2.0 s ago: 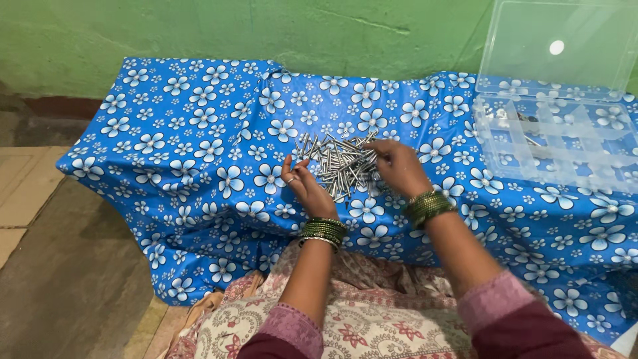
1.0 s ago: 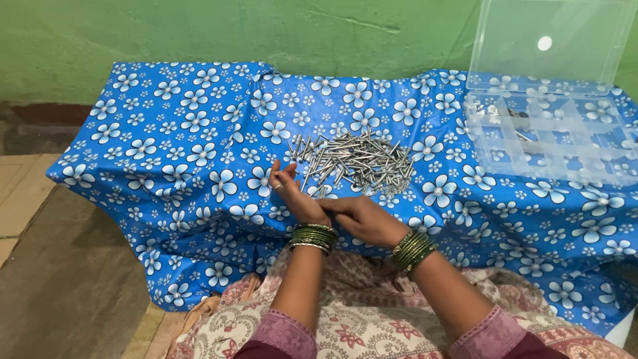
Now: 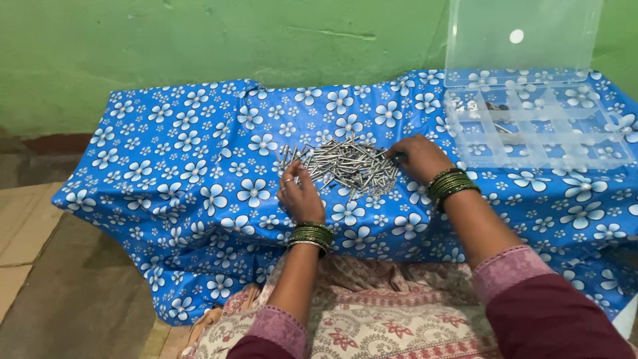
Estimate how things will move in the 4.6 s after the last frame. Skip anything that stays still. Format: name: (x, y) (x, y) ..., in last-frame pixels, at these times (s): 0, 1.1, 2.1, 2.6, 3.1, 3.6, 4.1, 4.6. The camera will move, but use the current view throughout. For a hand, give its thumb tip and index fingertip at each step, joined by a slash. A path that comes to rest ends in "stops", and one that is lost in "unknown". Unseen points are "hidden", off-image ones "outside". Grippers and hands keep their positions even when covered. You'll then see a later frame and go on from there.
left hand: (297, 168)/(297, 160) (382, 173)/(379, 169) (371, 162)/(369, 160) (383, 168)/(380, 156) (382, 169)/(381, 162) (373, 162)/(368, 159) (371, 160)/(366, 159) (380, 167)/(376, 163)
right hand: (399, 161)/(389, 155) (390, 163)/(391, 157) (390, 166)/(389, 156) (388, 168)/(386, 162) (391, 161)/(388, 155) (395, 154)/(391, 150) (390, 161)/(388, 158) (388, 173)/(386, 167)

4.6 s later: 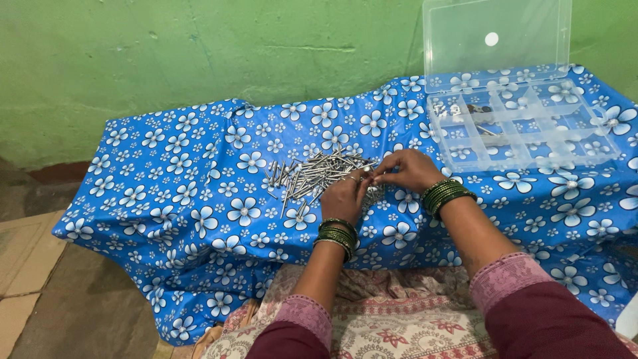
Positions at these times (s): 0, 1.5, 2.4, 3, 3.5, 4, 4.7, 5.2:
long silver bolt: (371, 176) (368, 172) (394, 141) (489, 122) (486, 123) (480, 129) stops
left hand: (366, 178)/(363, 174) (364, 181)/(358, 184) (369, 187)/(362, 183) (344, 188)/(348, 176) (338, 190)/(341, 172) (354, 180)/(341, 180) (365, 184)/(365, 180) (371, 190)/(369, 187)
right hand: (376, 183)/(374, 176) (379, 176)/(374, 165) (396, 143)/(398, 135) (494, 120)/(502, 117) (485, 124)/(495, 121) (483, 119)/(485, 114) (382, 190)/(379, 174) (382, 189)/(381, 175)

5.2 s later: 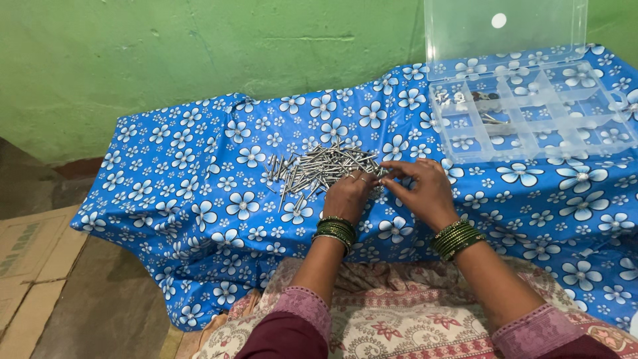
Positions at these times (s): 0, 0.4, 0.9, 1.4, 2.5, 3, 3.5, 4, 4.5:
right hand: (384, 182)/(383, 168) (384, 186)/(385, 178) (384, 182)/(385, 175) (390, 180)/(389, 171) (390, 182)/(388, 173) (380, 192)/(383, 185) (377, 193)/(382, 180) (384, 185)/(391, 179) (390, 175)/(389, 167)

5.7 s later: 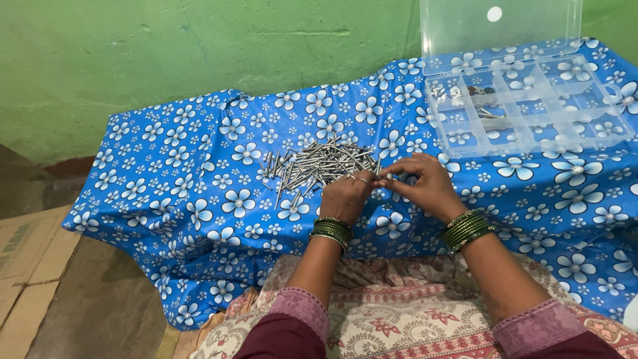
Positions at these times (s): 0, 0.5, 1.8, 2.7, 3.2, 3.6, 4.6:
long silver bolt: (384, 177) (391, 171) (486, 110) (490, 116) stops
left hand: (376, 182)/(368, 181) (378, 181)/(367, 178) (376, 182)/(367, 176) (369, 183)/(371, 180) (358, 182)/(369, 169) (361, 180)/(370, 164) (361, 178)/(360, 168)
right hand: (385, 184)/(384, 174) (392, 178)/(390, 169) (492, 116)/(499, 111) (383, 175)/(384, 172) (382, 181)/(380, 166) (382, 174)/(383, 166) (382, 180)/(385, 177)

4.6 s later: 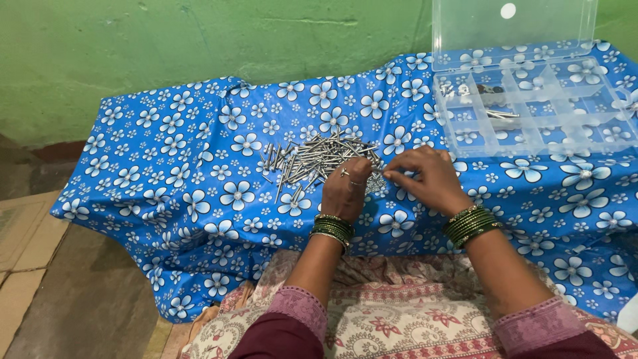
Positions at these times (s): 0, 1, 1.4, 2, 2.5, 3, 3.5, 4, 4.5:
long silver bolt: (382, 171) (386, 175) (387, 166) (391, 164) (390, 169) (390, 167) (396, 168) (392, 164) (409, 143)
left hand: (367, 172)/(366, 161) (377, 179)/(380, 169) (379, 176)/(377, 161) (373, 177)/(380, 164) (381, 181)/(386, 156) (381, 174)/(374, 163) (389, 182)/(373, 178) (383, 172)/(372, 168) (387, 177)/(371, 173)
right hand: (388, 175)/(390, 172) (384, 189)/(385, 171) (391, 176)/(391, 166) (395, 170)/(394, 164) (392, 183)/(392, 175) (396, 170)/(394, 166) (395, 173)/(394, 170) (399, 169)/(396, 163) (425, 145)/(423, 138)

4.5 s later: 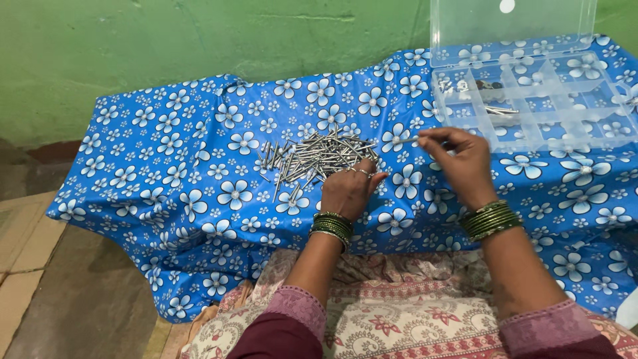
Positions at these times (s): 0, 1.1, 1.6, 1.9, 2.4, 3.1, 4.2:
long silver bolt: (408, 141) (503, 107) stops
left hand: (385, 175)/(369, 171) (382, 174)/(367, 186) (371, 168)/(361, 179) (351, 162)/(346, 166) (332, 172)/(321, 147) (296, 177)/(290, 159) (304, 179)/(308, 166)
right hand: (424, 143)/(422, 136) (518, 119)/(516, 113) (504, 116)/(497, 107) (423, 134)/(419, 130) (389, 167)/(387, 161) (390, 167)/(388, 161) (375, 156)/(379, 153)

